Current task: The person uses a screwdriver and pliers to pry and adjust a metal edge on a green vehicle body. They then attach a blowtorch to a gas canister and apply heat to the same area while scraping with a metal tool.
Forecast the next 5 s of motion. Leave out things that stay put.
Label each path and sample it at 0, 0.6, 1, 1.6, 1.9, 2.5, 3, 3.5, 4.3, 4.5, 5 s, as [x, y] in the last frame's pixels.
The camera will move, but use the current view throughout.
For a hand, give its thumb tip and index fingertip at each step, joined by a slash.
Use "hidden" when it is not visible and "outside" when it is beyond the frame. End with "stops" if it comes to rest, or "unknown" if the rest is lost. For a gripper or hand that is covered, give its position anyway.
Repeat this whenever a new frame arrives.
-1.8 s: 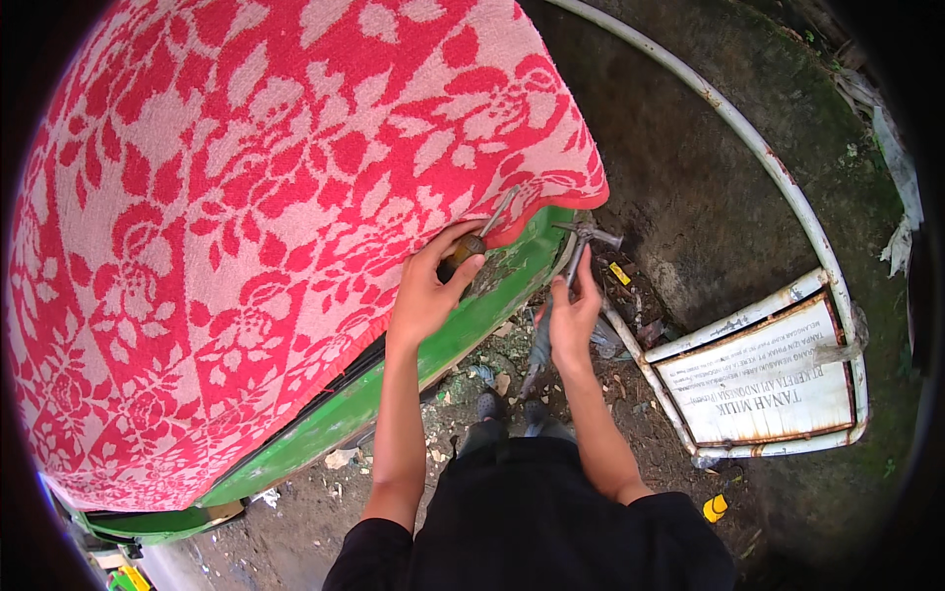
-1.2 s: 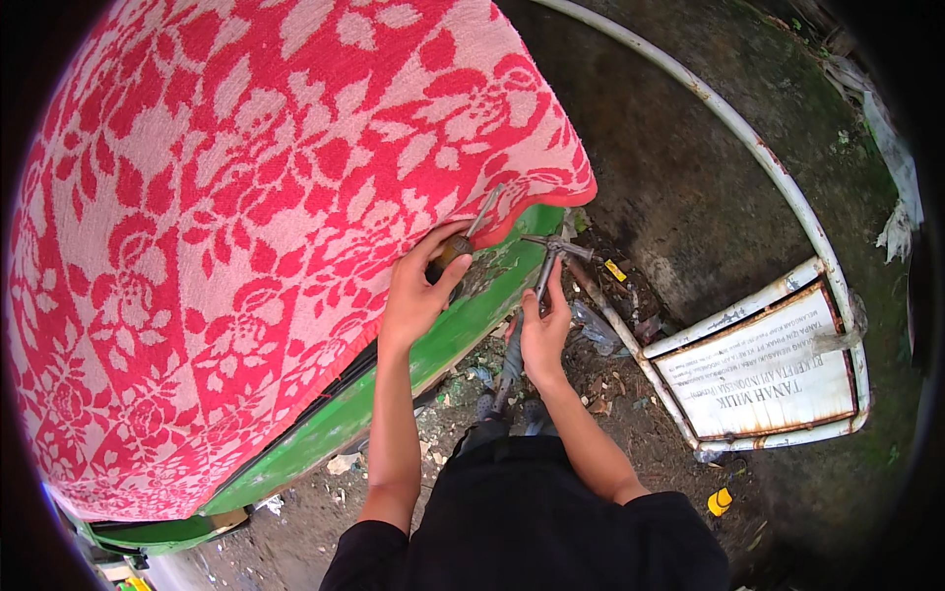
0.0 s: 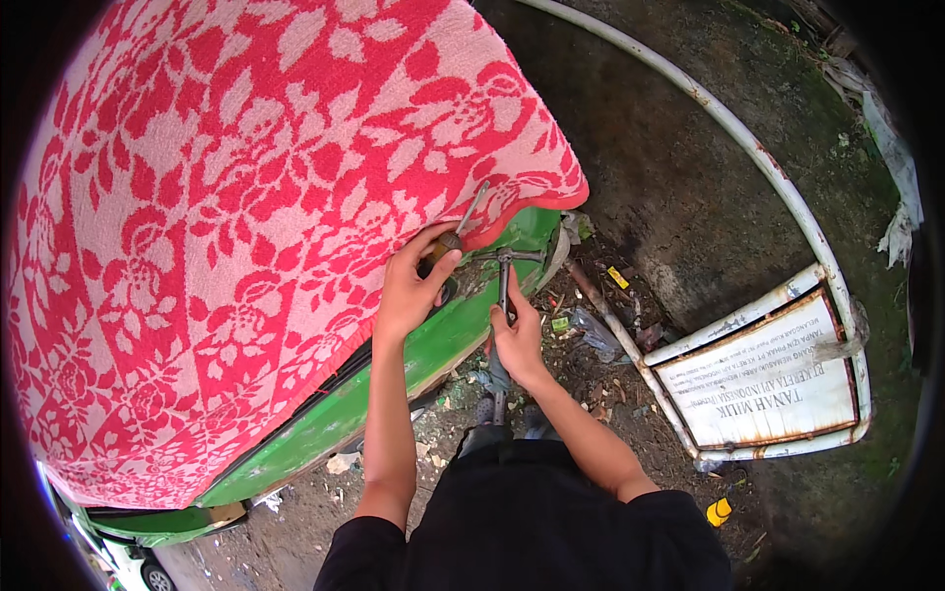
claw hammer with grey grip: [502, 310] [507, 308] [508, 310] [501, 313] [494, 319] [554, 290] [503, 324] [587, 356] [601, 366] [596, 395] [497, 447]
yellow and black screwdriver: [452, 238] [453, 240] [448, 241] [449, 241] [451, 240] [451, 241] [450, 238] [462, 316] [468, 404] [462, 426] [391, 520]
red and pink floral blanket: [263, 214] [262, 215] [256, 214] [258, 207] [260, 203] [262, 210] [266, 206] [251, 236] stops
left hand: [458, 255]/[455, 227] [458, 256]/[455, 229] [456, 260]/[453, 232] [458, 258]/[454, 230] [457, 257]/[453, 230] [456, 257]/[453, 230] [458, 256]/[453, 229] [468, 326]/[465, 306] [474, 411]/[461, 402] [467, 434]/[454, 426] [400, 529]/[387, 523]
right hand: [496, 307]/[515, 266] [502, 306]/[520, 263] [502, 311]/[525, 266] [499, 313]/[511, 269] [494, 319]/[513, 273] [529, 293]/[561, 256] [499, 328]/[508, 285] [581, 342]/[574, 342] [588, 366]/[586, 359] [583, 394]/[587, 394] [487, 457]/[505, 461]

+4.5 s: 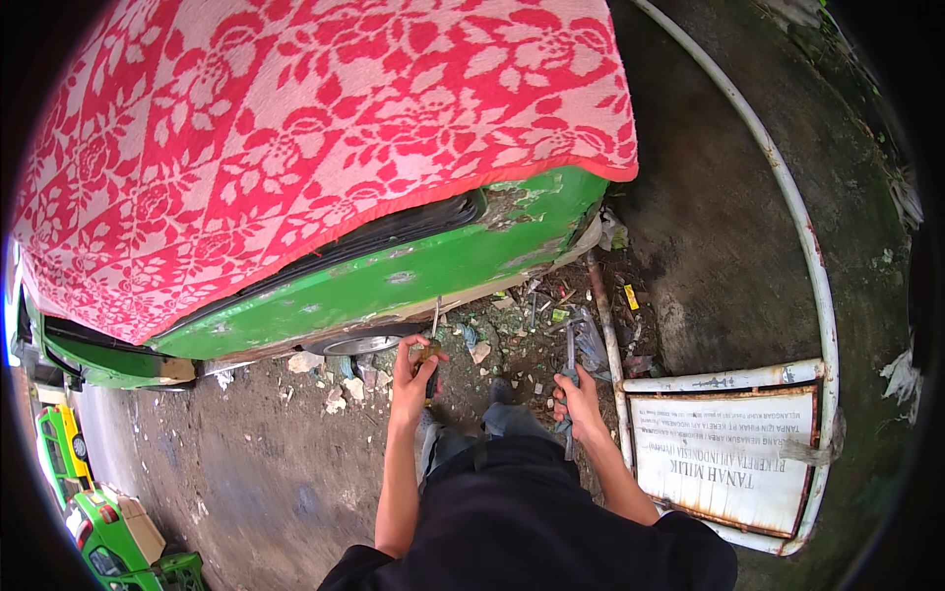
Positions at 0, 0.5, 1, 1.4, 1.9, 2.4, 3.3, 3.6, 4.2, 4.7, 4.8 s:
claw hammer with grey grip: [570, 375] [455, 382] [293, 404] [234, 402] [196, 401] [176, 388] [168, 357] [185, 342] [220, 315] stops
yellow and black screwdriver: [433, 346] [310, 421] [222, 461] [198, 457] [163, 447] [142, 417] [135, 342] [156, 331] [201, 318] stops
left hand: [434, 355]/[425, 342] [328, 426]/[320, 415] [241, 462]/[236, 456] [213, 457]/[209, 454] [177, 448]/[174, 445] [152, 421]/[154, 415] [143, 350]/[146, 345] [164, 338]/[169, 334] [209, 323]/[212, 321] [209, 324]/[209, 319] [204, 329]/[205, 324]
right hand: [557, 369]/[561, 371] [442, 388]/[458, 399] [293, 418]/[304, 422] [235, 411]/[241, 412] [198, 408]/[202, 410] [178, 395]/[180, 398] [169, 358]/[170, 360] [185, 339]/[187, 345] [220, 315]/[223, 316] [209, 339]/[209, 335] [209, 343]/[209, 337]

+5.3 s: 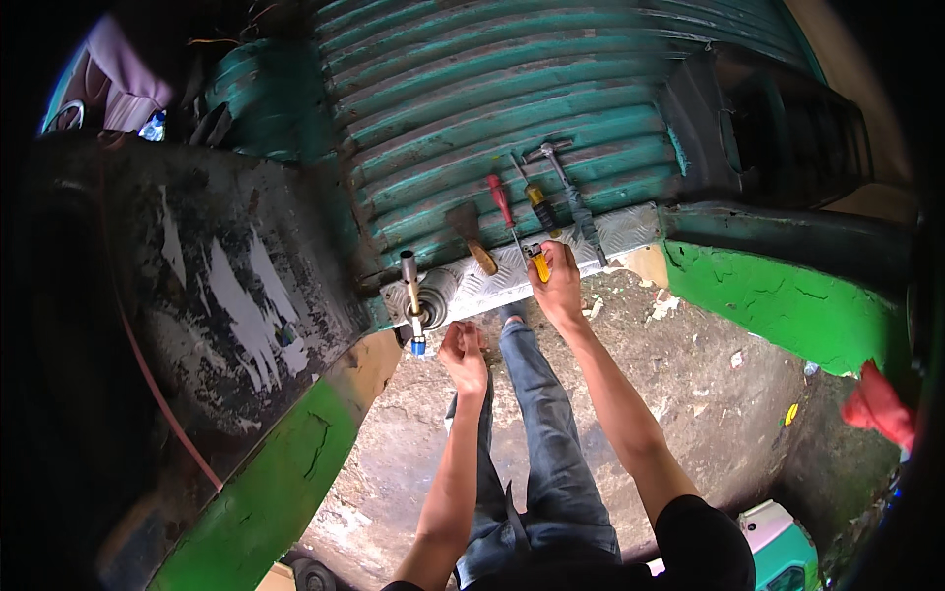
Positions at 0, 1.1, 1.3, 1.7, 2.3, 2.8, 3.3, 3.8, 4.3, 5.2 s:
gas canister with blowtorch head: [425, 307] [548, 403] [587, 407] [532, 388] [481, 393] [471, 382] [522, 351] [526, 378] [513, 488] [575, 412]
left hand: [468, 321]/[471, 331] [553, 389]/[512, 359] [579, 388]/[549, 362] [522, 387]/[492, 362] [475, 399]/[448, 357] [466, 392]/[445, 351] [493, 372]/[498, 325] [511, 385]/[512, 312] [526, 529]/[542, 423] [576, 452]/[543, 326]
right hand: [530, 263]/[543, 247] [618, 462]/[633, 447] [671, 466]/[667, 456] [620, 422]/[627, 423] [549, 413]/[579, 415] [585, 377]/[570, 387] [634, 333]/[602, 353] [631, 380]/[653, 392] [613, 434]/[654, 452] [740, 298]/[686, 346]

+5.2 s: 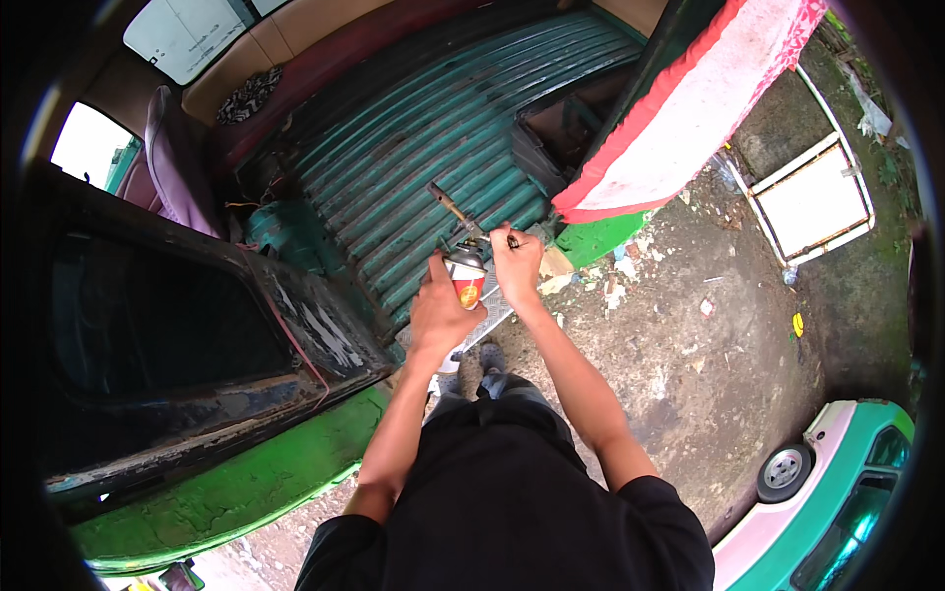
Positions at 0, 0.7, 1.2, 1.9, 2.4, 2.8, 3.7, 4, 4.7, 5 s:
gas canister with blowtorch head: [465, 285] [451, 315] [427, 340] [447, 290] [452, 303] [448, 304] [471, 273] [468, 268] [478, 288] [495, 283]
red and pink floral blanket: [697, 115] [697, 115] [697, 115] [697, 115] [697, 115] [697, 115] [697, 115] [697, 115] [708, 110] [720, 106]
left hand: [478, 305]/[439, 259] [470, 333]/[443, 296] [448, 344]/[418, 327] [468, 310]/[426, 275] [476, 328]/[459, 281] [464, 329]/[455, 282] [479, 302]/[451, 249] [464, 292]/[453, 246] [501, 308]/[470, 264] [515, 303]/[486, 254]
right hand: [498, 221]/[500, 250] [474, 249]/[487, 257] [483, 292]/[486, 279] [467, 232]/[474, 265] [454, 241]/[481, 243] [465, 248]/[488, 244] [521, 218]/[507, 249] [509, 227]/[515, 252] [616, 181]/[618, 167] [619, 177]/[602, 183]

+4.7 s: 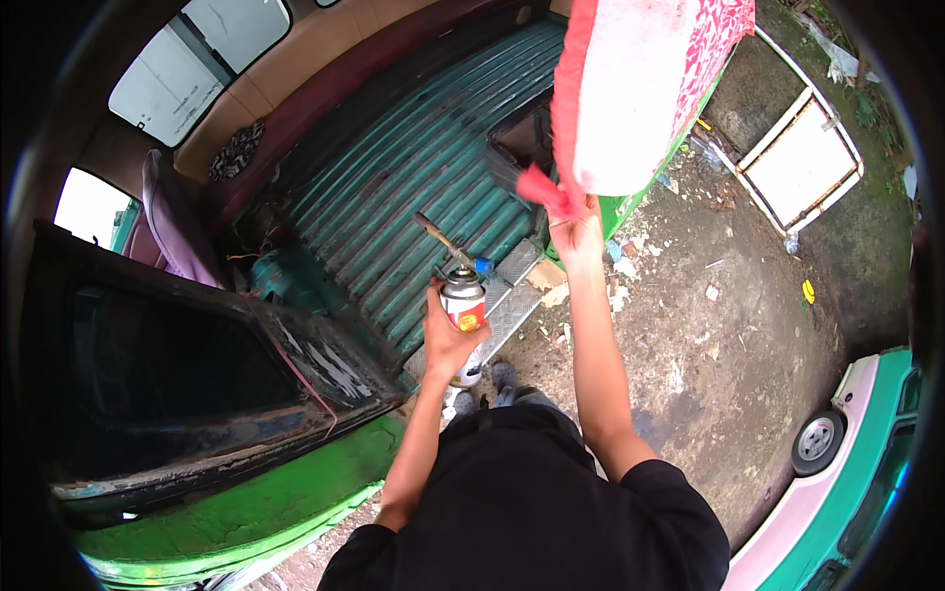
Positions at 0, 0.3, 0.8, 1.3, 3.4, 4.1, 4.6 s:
gas canister with blowtorch head: [464, 307] [478, 300] [470, 289] [468, 292] [447, 338] [448, 323] [441, 325]
red and pink floral blanket: [642, 92] [657, 84] [630, 112] stops
left hand: [488, 323]/[453, 285] [500, 316]/[466, 274] [489, 306]/[453, 271] [479, 317]/[443, 273] [450, 354]/[450, 311] [444, 342]/[437, 307] [448, 344]/[442, 298]
right hand: [579, 182]/[579, 168] [584, 178]/[567, 187] [524, 241]/[510, 254] [492, 243]/[496, 272] [473, 356]/[495, 359] [478, 311]/[493, 309] [468, 319]/[495, 335]

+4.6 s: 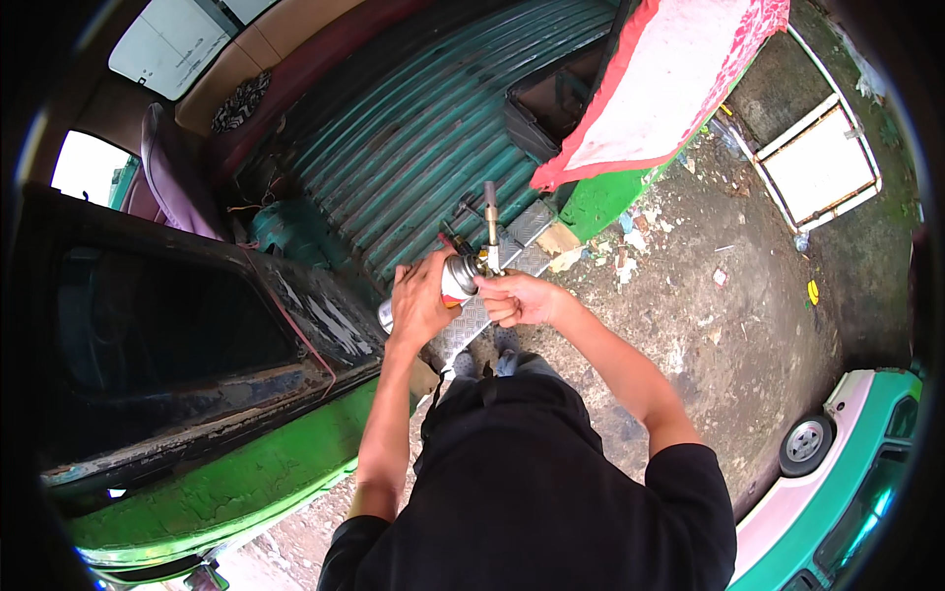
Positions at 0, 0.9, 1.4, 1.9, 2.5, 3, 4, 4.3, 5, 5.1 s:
gas canister with blowtorch head: [450, 282] [481, 272] [475, 276] [477, 278] [472, 281] [469, 278] [461, 293] [456, 287] [446, 284] [447, 285]
left hand: [457, 303]/[453, 254] [430, 243]/[424, 255] [438, 234]/[425, 246] [473, 280]/[470, 250] [502, 297]/[466, 265] [484, 293]/[450, 256] [468, 317]/[450, 272] [466, 310]/[438, 267] [453, 305]/[432, 263] [452, 308]/[433, 264]
right hand: [480, 278]/[507, 296] [482, 318]/[482, 269] [475, 318]/[485, 273] [476, 326]/[470, 296] [501, 240]/[513, 243] [514, 227]/[514, 259] [483, 242]/[486, 265] [486, 235]/[492, 256] [483, 271]/[499, 264] [484, 273]/[499, 270]

